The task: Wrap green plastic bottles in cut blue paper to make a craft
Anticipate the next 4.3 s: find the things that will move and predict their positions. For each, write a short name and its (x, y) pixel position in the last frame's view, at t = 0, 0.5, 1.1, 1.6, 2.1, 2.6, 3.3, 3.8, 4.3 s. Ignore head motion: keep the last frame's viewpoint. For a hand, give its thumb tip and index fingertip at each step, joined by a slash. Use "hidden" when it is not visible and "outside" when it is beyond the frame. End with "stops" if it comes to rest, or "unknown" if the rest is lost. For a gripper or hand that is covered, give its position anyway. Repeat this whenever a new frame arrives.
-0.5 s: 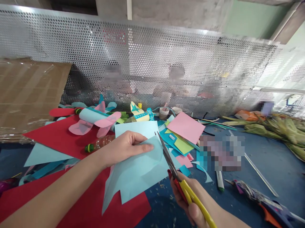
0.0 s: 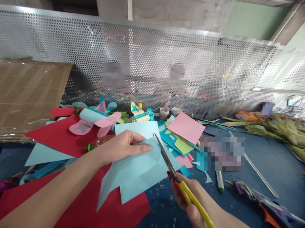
yellow and red handled scissors: (177, 181) (173, 182) (174, 182) (174, 184) (174, 185) (171, 190) (172, 190) (171, 191) (173, 192)
light blue paper strip with rounded ends: (127, 166) (124, 165) (124, 158) (125, 157) (122, 158) (118, 160) (120, 164) stops
left hand: (154, 149)/(151, 155) (147, 154)/(135, 158) (146, 148)/(141, 150) (146, 148)/(141, 151) (143, 149)/(140, 151) (138, 154)/(134, 154) (141, 158)/(137, 157) (141, 159)/(137, 159) (141, 159)/(137, 160)
right hand: (189, 211)/(177, 199) (182, 213)/(176, 202) (184, 212)/(175, 203) (189, 214)/(176, 206) (190, 213)/(176, 207) (186, 220)/(172, 210) (171, 196)/(171, 207) (188, 221)/(172, 209) (190, 227)/(173, 213)

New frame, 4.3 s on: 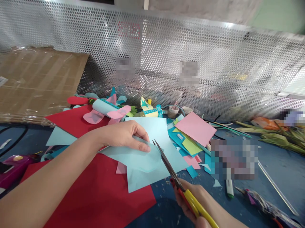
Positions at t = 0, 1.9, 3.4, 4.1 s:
yellow and red handled scissors: (181, 188) (194, 158) (186, 172) (189, 173)
light blue paper strip with rounded ends: (130, 155) (172, 172) (165, 167) (168, 166)
left hand: (151, 152)/(147, 152) (169, 141)/(166, 139) (176, 142)/(172, 144) (177, 142)/(172, 145)
right hand: (201, 224)/(179, 208) (170, 176)/(186, 175) (199, 198)/(178, 194) (204, 201)/(173, 185)

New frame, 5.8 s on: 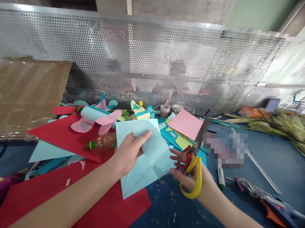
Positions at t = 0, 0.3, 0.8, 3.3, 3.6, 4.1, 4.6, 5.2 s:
yellow and red handled scissors: (193, 155) (189, 154) (188, 156) (183, 174) (184, 173) stops
light blue paper strip with rounded ends: (155, 149) (154, 151) (157, 167) (163, 175) (165, 173) (171, 178) (169, 175) (170, 178)
left hand: (154, 130)/(154, 133) (148, 126)/(148, 128) (161, 154)/(162, 142) (165, 145)/(159, 142) (165, 145)/(162, 143) (165, 143)/(162, 143) (164, 143)/(161, 145) (165, 143)/(162, 142)
right hand: (169, 169)/(176, 161) (169, 169)/(179, 166) (170, 175)/(174, 166) (190, 197)/(171, 184) (193, 198)/(167, 184) (193, 193)/(165, 179) (193, 190)/(174, 188) (191, 188)/(170, 184)

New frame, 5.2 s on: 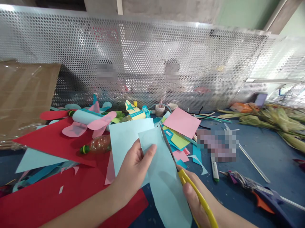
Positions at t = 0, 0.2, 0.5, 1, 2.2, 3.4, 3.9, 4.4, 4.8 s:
yellow and red handled scissors: (179, 169) (179, 169) (178, 169) hidden (178, 171) (178, 170) (177, 172) (177, 174) (175, 176)
light blue paper strip with rounded ends: (164, 178) (164, 178) (162, 177) (160, 180) (162, 182) (137, 171) (130, 170) (123, 170) (117, 169)
left hand: (158, 143)/(157, 143) (158, 143)/(157, 141) (161, 144)/(159, 150) (162, 147)/(161, 157) (163, 148)/(162, 159) (155, 138)/(152, 149) (154, 136)/(152, 147) (151, 136)/(148, 147) (147, 139)/(145, 147)

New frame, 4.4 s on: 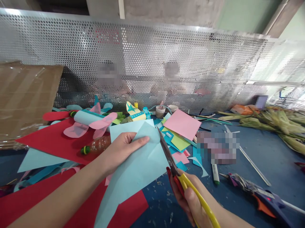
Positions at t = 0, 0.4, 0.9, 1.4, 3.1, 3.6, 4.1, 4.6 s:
light blue paper strip with rounded ends: (124, 171) (118, 170) (113, 167) (117, 175) (118, 181) stops
left hand: (152, 137)/(149, 148) (148, 140)/(145, 148) (146, 140)/(143, 148) (151, 149)/(144, 158) (155, 153)/(144, 163) (155, 155)/(143, 164) (153, 153)/(144, 163) (152, 153)/(143, 163)
right hand: (186, 189)/(178, 194) (185, 192)/(176, 196) (183, 198)/(177, 198) (180, 212)/(166, 193) (191, 209)/(176, 199) (194, 207)/(175, 197) (193, 208)/(177, 199) (192, 208)/(177, 202)

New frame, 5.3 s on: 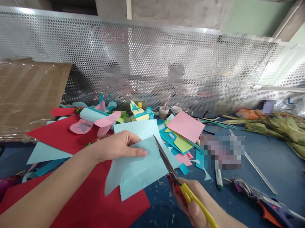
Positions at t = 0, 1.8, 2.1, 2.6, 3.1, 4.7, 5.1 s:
yellow and red handled scissors: (179, 184) (176, 186) (176, 185) (176, 184) (176, 183) (177, 187) (175, 190)
left hand: (150, 156)/(147, 159) (149, 149)/(145, 155) (151, 150)/(146, 156) (151, 152)/(147, 157) (152, 153)/(148, 158) (150, 155)/(145, 160) (145, 158)/(140, 160)
right hand: (190, 206)/(184, 205) (196, 218)/(161, 198) (195, 216)/(165, 199) (197, 216)/(165, 199) (196, 216)/(164, 198) (187, 215)/(173, 207) (187, 217)/(175, 209)

